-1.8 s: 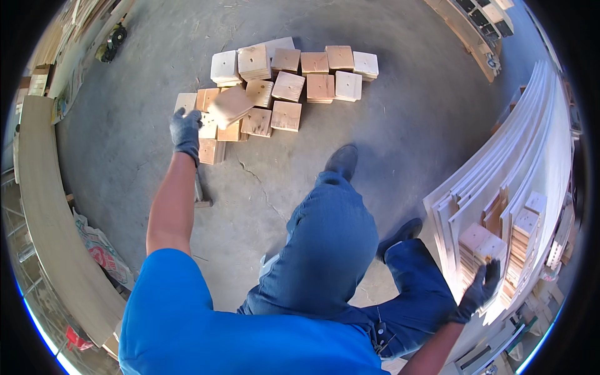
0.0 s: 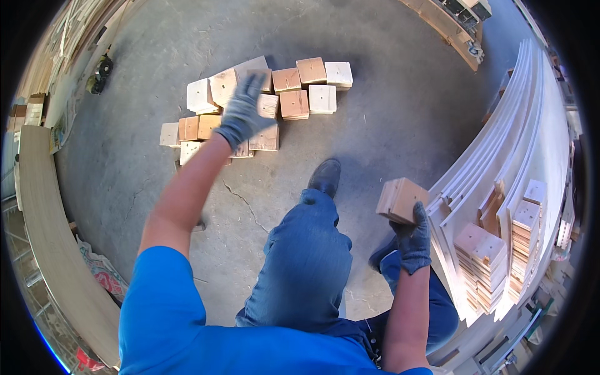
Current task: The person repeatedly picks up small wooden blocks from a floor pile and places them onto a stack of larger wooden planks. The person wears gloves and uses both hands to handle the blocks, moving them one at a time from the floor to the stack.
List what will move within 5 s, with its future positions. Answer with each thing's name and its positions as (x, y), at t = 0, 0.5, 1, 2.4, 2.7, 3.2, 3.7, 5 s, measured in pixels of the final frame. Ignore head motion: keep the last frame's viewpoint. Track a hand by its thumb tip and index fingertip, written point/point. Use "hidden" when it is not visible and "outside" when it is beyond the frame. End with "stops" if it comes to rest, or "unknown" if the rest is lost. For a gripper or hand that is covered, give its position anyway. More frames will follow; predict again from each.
square plywood block: (402, 201) (394, 233) (417, 258) (489, 309) stops
square plywood block: (224, 87) (236, 87) (277, 117) (427, 245) (426, 246) (426, 249) (421, 246) (429, 250)
left hand: (272, 120)/(262, 73) (229, 98)/(229, 67) (260, 153)/(246, 83) (396, 242)/(437, 216) (397, 242)/(436, 218) (398, 244)/(436, 221) (393, 243)/(431, 217) (399, 247)/(440, 222)
right hand: (420, 205)/(411, 197) (405, 235)/(399, 228) (431, 272)/(419, 252) (488, 309)/(497, 313) (477, 318)/(497, 308) (492, 306)/(492, 314) (480, 319)/(502, 305) (485, 324)/(504, 315)

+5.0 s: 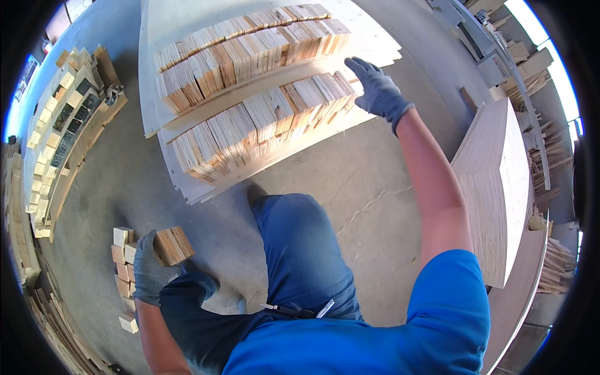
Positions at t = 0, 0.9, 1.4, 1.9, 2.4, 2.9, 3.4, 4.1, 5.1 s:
square plywood block: (173, 246) (214, 218) (210, 221) (285, 183) (377, 81) (353, 81) (346, 81) (353, 81) (359, 84)
long row of plywood blocks: (262, 119) (262, 119) (262, 119) (262, 119) (262, 119) (262, 119) (262, 119) (264, 116) (270, 107)
left hand: (178, 265)/(154, 233) (230, 237)/(173, 198) (223, 232)/(186, 198) (263, 214)/(221, 173) (155, 188)/(150, 178) (169, 155)/(179, 151) (173, 158)/(181, 154) (173, 152)/(183, 149) (156, 160)/(165, 153)
right hand: (360, 93)/(348, 60) (251, 248)/(250, 178) (245, 242)/(246, 183) (264, 207)/(286, 147) (380, 88)/(400, 78) (351, 83)/(364, 72) (361, 72)/(351, 78) (365, 76)/(359, 76) (379, 114)/(371, 122)

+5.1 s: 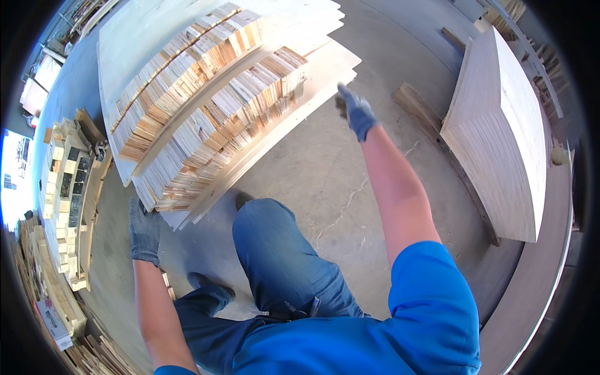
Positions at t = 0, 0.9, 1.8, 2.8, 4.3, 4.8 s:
left hand: (136, 202)/(145, 192) (113, 262)/(117, 245) (132, 260)/(135, 247) (143, 256)/(141, 245) (165, 224)/(160, 215) (156, 232)/(153, 222)
right hand: (339, 86)/(337, 96) (348, 217)/(348, 224) (376, 192)/(374, 193) (283, 148)/(280, 147) (291, 157)/(286, 156) (300, 154)/(296, 153)

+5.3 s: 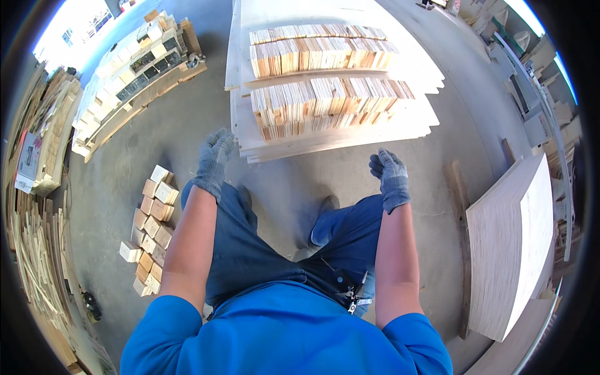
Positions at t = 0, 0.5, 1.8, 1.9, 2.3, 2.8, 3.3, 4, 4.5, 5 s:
left hand: (229, 135)/(226, 129) (231, 136)/(228, 129) (244, 132)/(241, 125) (239, 132)/(238, 125) (231, 124)/(238, 127) (225, 105)/(228, 102) (232, 100)/(238, 108) (239, 98)/(244, 103) stops
right hand: (381, 151)/(378, 151) (379, 151)/(376, 151) (380, 150)/(376, 147) (378, 149)/(374, 144) (376, 148)/(371, 145) (399, 147)/(393, 143) (410, 135)/(419, 132) (384, 123)/(391, 116) stops

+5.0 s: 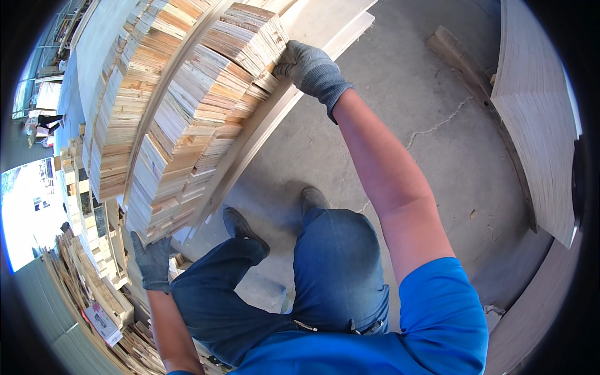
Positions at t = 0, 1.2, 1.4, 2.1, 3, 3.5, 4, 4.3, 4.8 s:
square plywood block: (239, 47) (239, 47) (239, 47) (239, 47) (239, 41) (237, 43) (244, 42) (247, 43) (187, 5)
square plywood block: (253, 26) (253, 26) (253, 26) (253, 26) (252, 20) (250, 21) (257, 22) (260, 22) outside
long row of plywood blocks: (183, 120) (183, 120) (183, 120) (183, 120) (194, 127) (193, 136) (199, 136) (196, 134) (145, 124)
left hand: (131, 234)/(143, 219) (134, 224)/(146, 207) (135, 223)/(147, 207) (136, 228)/(147, 213) (141, 227)/(153, 214) (147, 226)/(149, 214) (165, 229)/(153, 215) (162, 231)/(151, 218) (126, 246)/(117, 234)
right hand: (277, 71)/(277, 57) (310, 86)/(327, 51) (304, 83)/(330, 45) (288, 70)/(310, 28) (298, 17)/(305, 7) (273, 14)/(285, 10) (273, 13)/(281, 13) (274, 16)/(285, 14) outside

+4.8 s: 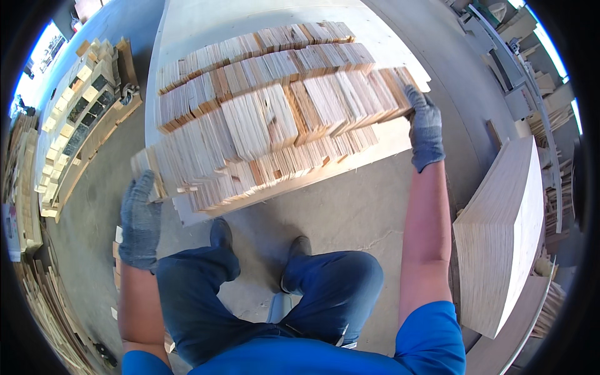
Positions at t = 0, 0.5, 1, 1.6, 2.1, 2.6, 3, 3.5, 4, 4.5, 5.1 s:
square plywood block: (383, 94) (357, 38) stops
square plywood block: (402, 89) (375, 36) (371, 42) stops
long row of plywood blocks: (279, 116) (257, 53) (260, 58) (259, 55) (262, 55) (261, 52) (257, 51) (268, 43) (260, 50) stops
left hand: (156, 191)/(153, 172) (129, 96)/(140, 90) (150, 111)/(151, 88) (136, 93)/(149, 89) (133, 94)/(148, 89) (131, 93)/(146, 91) (127, 93)/(141, 93) (130, 89)/(142, 88) (129, 88)/(143, 89) (129, 86)/(147, 87) (133, 93)/(149, 95)
right hand: (409, 89)/(406, 88) (377, 27)/(384, 35) (385, 31)/(384, 30) (379, 29)/(373, 37) (385, 34)/(374, 40) (383, 33)/(371, 48) (377, 33)/(366, 46) (403, 68)/(386, 71) (381, 242)/(375, 241) (355, 268)/(356, 265) (377, 257)/(379, 252)

